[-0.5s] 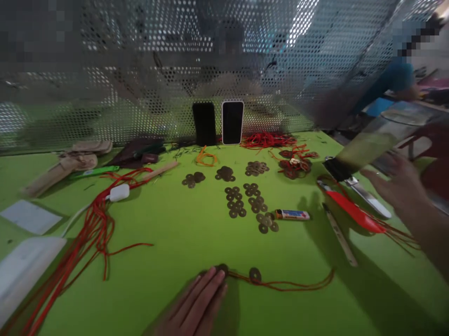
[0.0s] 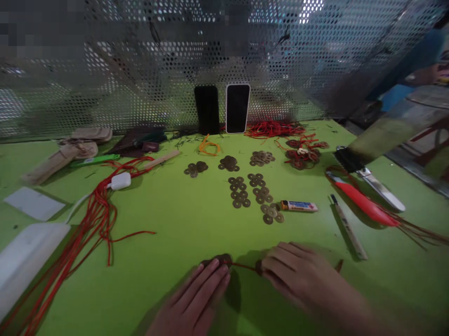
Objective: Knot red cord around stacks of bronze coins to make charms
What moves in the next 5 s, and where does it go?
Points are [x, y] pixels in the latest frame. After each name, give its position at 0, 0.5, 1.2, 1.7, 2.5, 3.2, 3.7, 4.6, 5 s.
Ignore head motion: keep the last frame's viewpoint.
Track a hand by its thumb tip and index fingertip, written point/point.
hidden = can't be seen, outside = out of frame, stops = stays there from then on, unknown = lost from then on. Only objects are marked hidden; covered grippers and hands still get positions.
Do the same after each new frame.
bronze coin charm on red cord: [223, 260] [225, 261] [227, 263] [222, 234] [239, 261] [255, 236] [261, 235] [214, 242] [212, 256]
left hand: [209, 303]/[230, 278] [226, 327]/[230, 275] [248, 220]/[244, 230] [250, 227]/[247, 230] [277, 269]/[278, 275] [257, 240]/[258, 240] [258, 238]/[259, 241] [213, 244]/[208, 226] [209, 258]/[215, 240]
right hand: [267, 268]/[262, 269] [326, 240]/[322, 244] [265, 262]/[263, 262] [267, 248]/[261, 237] [271, 241]/[267, 237] [271, 240]/[267, 235] [269, 244]/[262, 232] [295, 223]/[289, 216] [301, 229]/[293, 217]

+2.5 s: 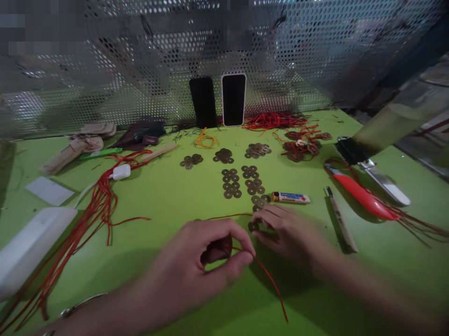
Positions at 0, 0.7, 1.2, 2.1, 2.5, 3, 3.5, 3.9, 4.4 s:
bronze coin charm on red cord: [221, 246] [239, 225] [243, 223] [199, 229] [194, 240] [189, 242] [256, 235] [227, 237] [208, 242]
left hand: [247, 252]/[249, 259] [238, 227]/[239, 228] [238, 225]/[239, 229] [202, 232]/[199, 215] [196, 243]/[202, 227] [271, 244]/[276, 224] [259, 245]/[264, 230] [231, 246]/[232, 233] [212, 247]/[217, 233]
right hand: [259, 231]/[255, 228] [255, 229]/[252, 224] [252, 232]/[246, 222] [277, 213]/[274, 206] [281, 218]/[277, 207] [270, 239]/[265, 223] [276, 241]/[265, 212] [297, 232]/[287, 209] [320, 257]/[313, 241]

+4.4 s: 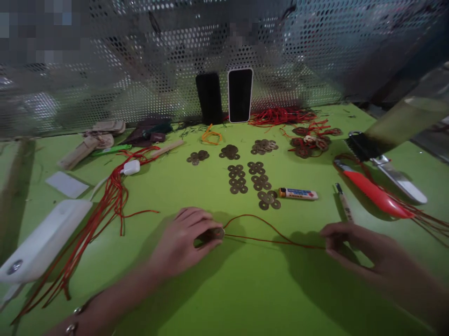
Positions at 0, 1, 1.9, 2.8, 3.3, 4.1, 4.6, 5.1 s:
bronze coin charm on red cord: [214, 234] [208, 236] [203, 239] [204, 239] [208, 237] [201, 239] [202, 237] [208, 238]
left hand: [218, 240]/[223, 226] [212, 242]/[216, 230] [209, 243]/[213, 231] [212, 242]/[214, 232] [211, 243]/[214, 232] [211, 242]/[214, 236] [215, 246]/[215, 235] [213, 245]/[216, 233]
right hand: [327, 252]/[319, 236] [306, 237]/[293, 232] [235, 227]/[236, 224] [226, 238]/[222, 236] [223, 240]/[215, 240] [215, 230]/[212, 233] [272, 220]/[270, 220] unknown

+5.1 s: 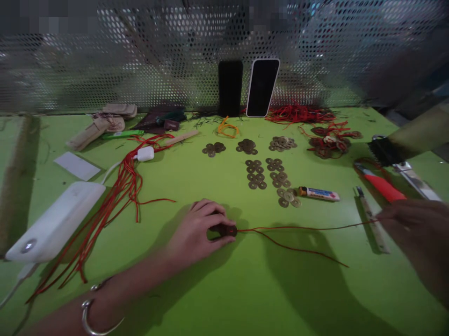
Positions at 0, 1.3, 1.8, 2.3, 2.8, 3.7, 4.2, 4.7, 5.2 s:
bronze coin charm on red cord: [226, 230] [233, 236] [237, 230] [237, 227] [240, 225] [239, 233] [238, 228] [238, 233] [237, 227]
left hand: [231, 237]/[234, 225] [235, 240]/[235, 228] [235, 237]/[233, 223] [231, 234]/[235, 216] [234, 232]/[237, 217] [243, 241]/[240, 224] [240, 235]/[237, 222] [245, 240]/[240, 226] [238, 233]/[238, 218]

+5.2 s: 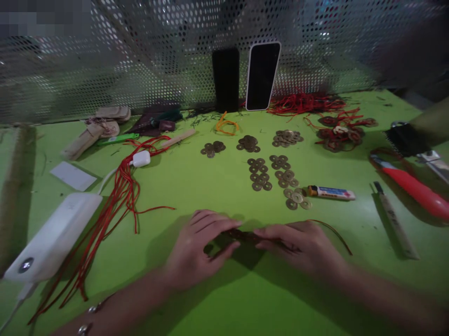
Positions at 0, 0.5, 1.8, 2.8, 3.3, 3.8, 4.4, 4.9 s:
left hand: [243, 244]/[242, 226] [248, 242]/[248, 241] [239, 246]/[239, 225] [242, 241]/[240, 231] [241, 242]/[241, 228] [268, 315]/[257, 238] [264, 308]/[261, 239] [254, 293]/[256, 241]
right hand: [262, 244]/[255, 240] [260, 240]/[253, 243] [257, 236]/[255, 241] [265, 240]/[252, 234] [264, 241]/[254, 237] [263, 238]/[254, 234] [315, 234]/[310, 238] [388, 238]/[371, 244]

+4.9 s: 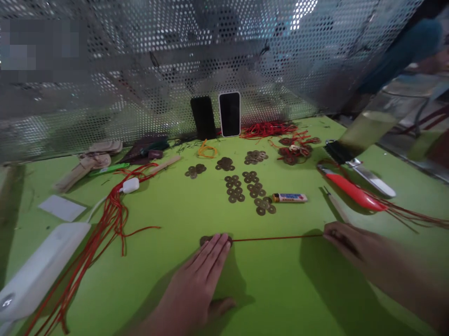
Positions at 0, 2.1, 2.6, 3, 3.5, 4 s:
bronze coin charm on red cord: [217, 241] [197, 245] stops
small bundle of red cords: [407, 213] [339, 183] [341, 186] [343, 186] [323, 175] [323, 175]
right hand: [330, 230]/[326, 238] [311, 158]/[314, 154] [317, 169]/[320, 167] [320, 167]/[321, 169] [327, 172]/[325, 172] [326, 174]/[327, 172]

